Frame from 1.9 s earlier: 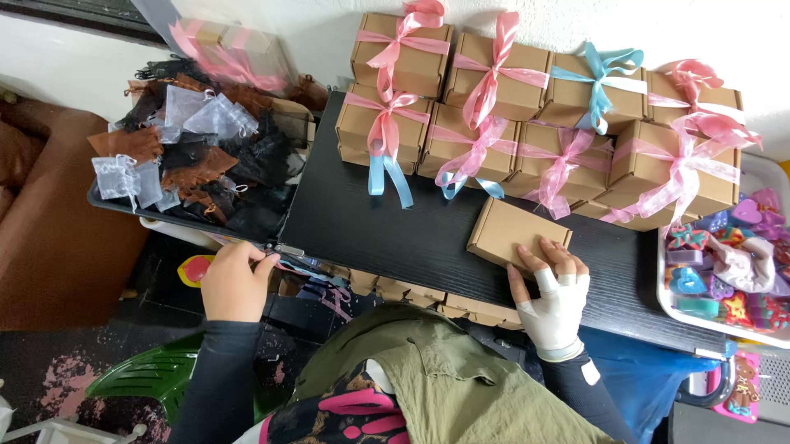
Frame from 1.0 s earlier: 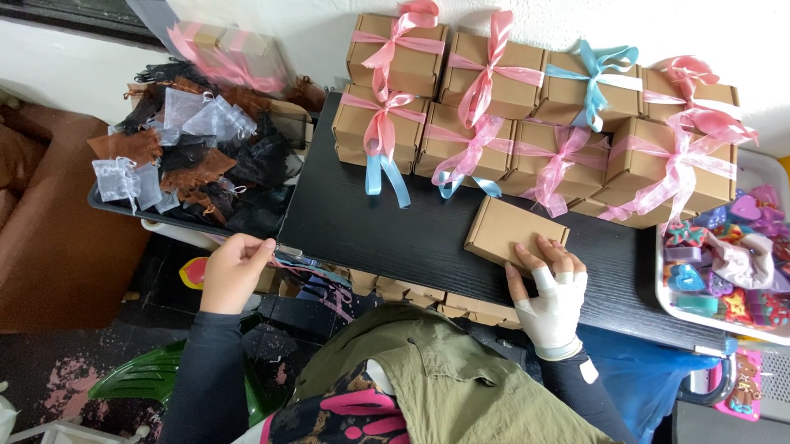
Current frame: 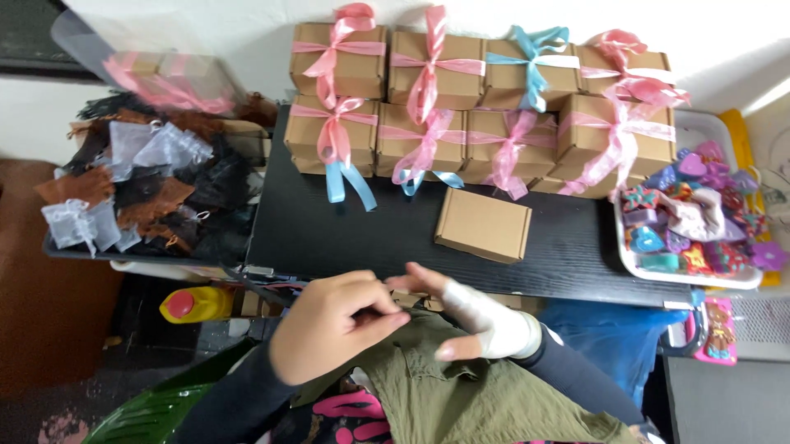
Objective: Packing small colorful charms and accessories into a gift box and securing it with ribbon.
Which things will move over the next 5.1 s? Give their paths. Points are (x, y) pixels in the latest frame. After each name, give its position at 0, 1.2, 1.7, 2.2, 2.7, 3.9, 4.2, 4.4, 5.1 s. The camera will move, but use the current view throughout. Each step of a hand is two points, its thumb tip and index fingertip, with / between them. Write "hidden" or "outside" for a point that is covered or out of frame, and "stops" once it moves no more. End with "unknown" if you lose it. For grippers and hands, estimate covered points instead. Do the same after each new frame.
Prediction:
small brown cardboard gift box: (483, 226) (483, 226) (483, 226) (478, 229) (435, 248) (431, 251) (431, 219) (431, 219) (438, 262)
black ribbon: (364, 314) (507, 285) (474, 276) (399, 280) hidden (490, 263) (457, 276) (481, 262) (554, 271)
left hand: (403, 325)/(387, 317) (416, 270)/(416, 278) (374, 251)/(389, 237) (380, 263)/(394, 232) (418, 254)/(410, 230) (407, 235)/(399, 185) (468, 260)/(489, 195) (483, 285)/(485, 196) (433, 315)/(470, 222)
right hand: (438, 343)/(413, 267) (604, 310)/(607, 318) (590, 295)/(590, 306) (479, 265)/(504, 205) (433, 321)/(485, 239) (535, 267)/(549, 248) (440, 286)/(445, 260) (453, 256)/(446, 253) (547, 232)/(522, 236)

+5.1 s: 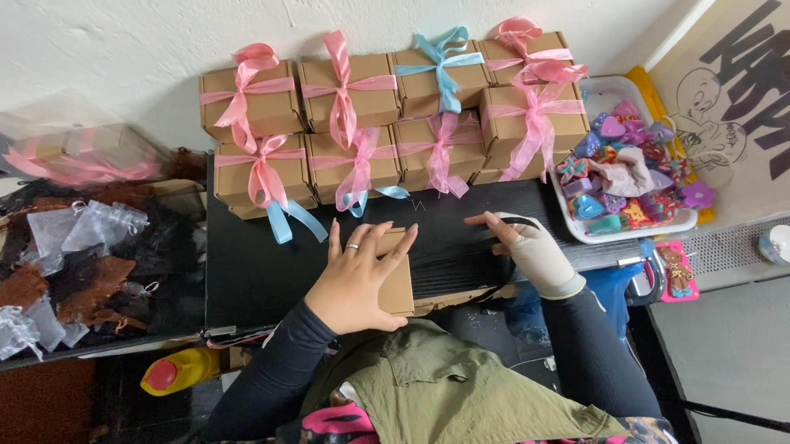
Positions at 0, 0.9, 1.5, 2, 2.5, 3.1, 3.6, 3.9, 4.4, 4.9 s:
small brown cardboard gift box: (393, 274) (400, 272) (418, 251) (431, 282) (442, 273) (446, 269) (443, 269) (442, 273) (442, 276) (446, 289)
black ribbon: (506, 253) (492, 258) (466, 251) (399, 296) (431, 258) (431, 262) (433, 257) (429, 262) (430, 267) (437, 283)
left hand: (403, 326)/(413, 228) (411, 322)/(423, 254) (440, 268)/(446, 241) (425, 254)/(409, 216) (417, 264)/(417, 232) (419, 262)/(421, 232) (411, 261)/(419, 237) (409, 260)/(419, 238) (404, 262)/(417, 238) (392, 265)/(398, 236)
right hand: (490, 218)/(470, 226) (573, 243)/(575, 192) (383, 340)/(362, 326) (421, 240)/(429, 229) (441, 224)/(450, 233) (453, 210)/(450, 229) (467, 239)/(479, 246) (483, 271)/(487, 281) (474, 287)/(475, 304) (489, 289)/(484, 311)

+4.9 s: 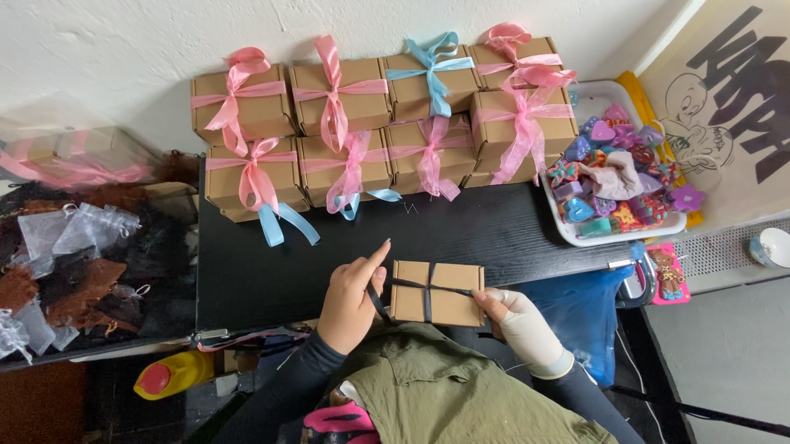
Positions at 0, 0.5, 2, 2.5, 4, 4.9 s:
small brown cardboard gift box: (437, 292) (455, 294) (417, 284) (404, 324) (405, 268) (408, 277)
black ribbon: (428, 286) (453, 285) (414, 282) (398, 314) (416, 265) (400, 268)
left hand: (382, 269)/(389, 240) (349, 312)/(374, 310) (399, 317)/(385, 274) (381, 361)/(371, 324) (442, 322)/(444, 293) (338, 243)/(330, 225)
right hand: (481, 292)/(476, 314) (504, 281)/(492, 304) (461, 300)/(459, 292) (463, 321)/(454, 302) (448, 257)/(434, 273) (452, 253)/(440, 286)

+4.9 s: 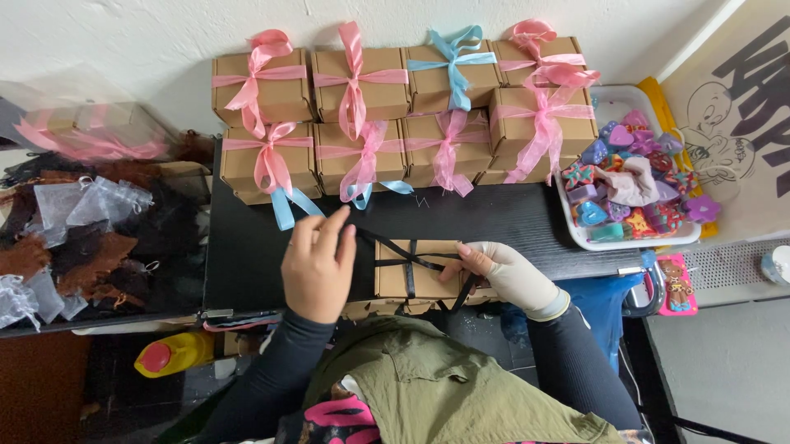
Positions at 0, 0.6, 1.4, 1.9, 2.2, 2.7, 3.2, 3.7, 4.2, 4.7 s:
small brown cardboard gift box: (417, 269) (428, 271) (425, 293) (431, 266) (426, 264) (427, 259) (437, 273) (439, 271) (439, 273) (406, 266)
black ribbon: (411, 259) (429, 261) (424, 261) (426, 250) (426, 250) (428, 246) (429, 255) (432, 257) (432, 258) (420, 256)
left hand: (351, 230)/(345, 211) (413, 263)/(405, 255) (420, 264)/(406, 268) (421, 265)/(416, 263) (426, 262)/(418, 256) (426, 255)/(418, 256) (426, 258)/(417, 258) (426, 257)/(417, 256) (441, 275)/(418, 250) (413, 263)/(411, 212)
right hand: (463, 248)/(448, 280) (457, 266)/(447, 284) (436, 280)/(454, 271) (430, 279)/(433, 262) (429, 270)/(434, 257) (432, 259)/(437, 255) (472, 296)/(466, 294) (443, 298)/(450, 291) (483, 288)/(486, 291) (431, 311)/(444, 311)

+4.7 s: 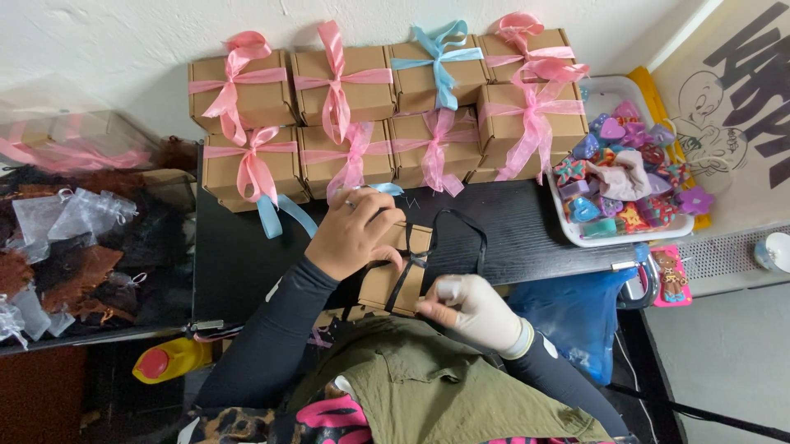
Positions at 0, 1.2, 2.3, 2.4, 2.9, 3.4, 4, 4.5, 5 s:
black ribbon: (411, 258) (408, 259) (395, 260) (393, 260) (395, 257) (393, 258) (396, 259) (405, 255) (406, 258)
left hand: (404, 266)/(400, 214) (360, 267)/(348, 277) (382, 297)/(384, 290) (383, 294)/(385, 290) (363, 279)/(361, 261) (358, 283)/(362, 288) (362, 268)/(374, 257) (393, 261)/(407, 240) (402, 263)/(399, 255)
right hand: (424, 314)/(437, 313) (441, 262)/(421, 250) (429, 274)/(403, 254) (429, 274)/(402, 254) (427, 269)/(402, 253) (425, 265)/(404, 254) (427, 268)/(403, 257) (431, 272)/(411, 263) (432, 256)/(419, 250)

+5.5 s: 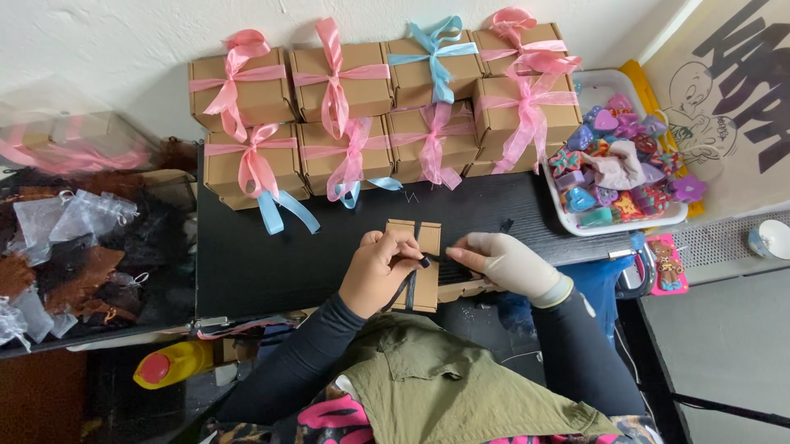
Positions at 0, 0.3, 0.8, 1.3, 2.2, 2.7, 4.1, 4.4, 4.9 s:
small brown cardboard gift box: (412, 266) (414, 268) (412, 270) (417, 282) (425, 267) (420, 277) (425, 164) (441, 146) (446, 153)
black ribbon: (420, 259) (429, 254) (418, 263) (422, 277) (427, 258) (419, 267) (419, 159) (435, 133) (438, 137)
left hand: (417, 261)/(412, 249) (426, 269)/(431, 242) (411, 258)/(422, 247) (420, 268)/(430, 265) (385, 264)/(366, 254) (400, 305)/(395, 254) (405, 204)/(371, 135) (420, 177)/(389, 106) (416, 206)/(373, 154)
right hand: (452, 255)/(453, 263) (455, 223)/(443, 238) (429, 293)/(432, 277) (433, 267)/(441, 263) (459, 255)/(468, 250) (444, 255)/(444, 249) (486, 288)/(498, 243) (490, 291)/(495, 256) (505, 287)/(501, 277)

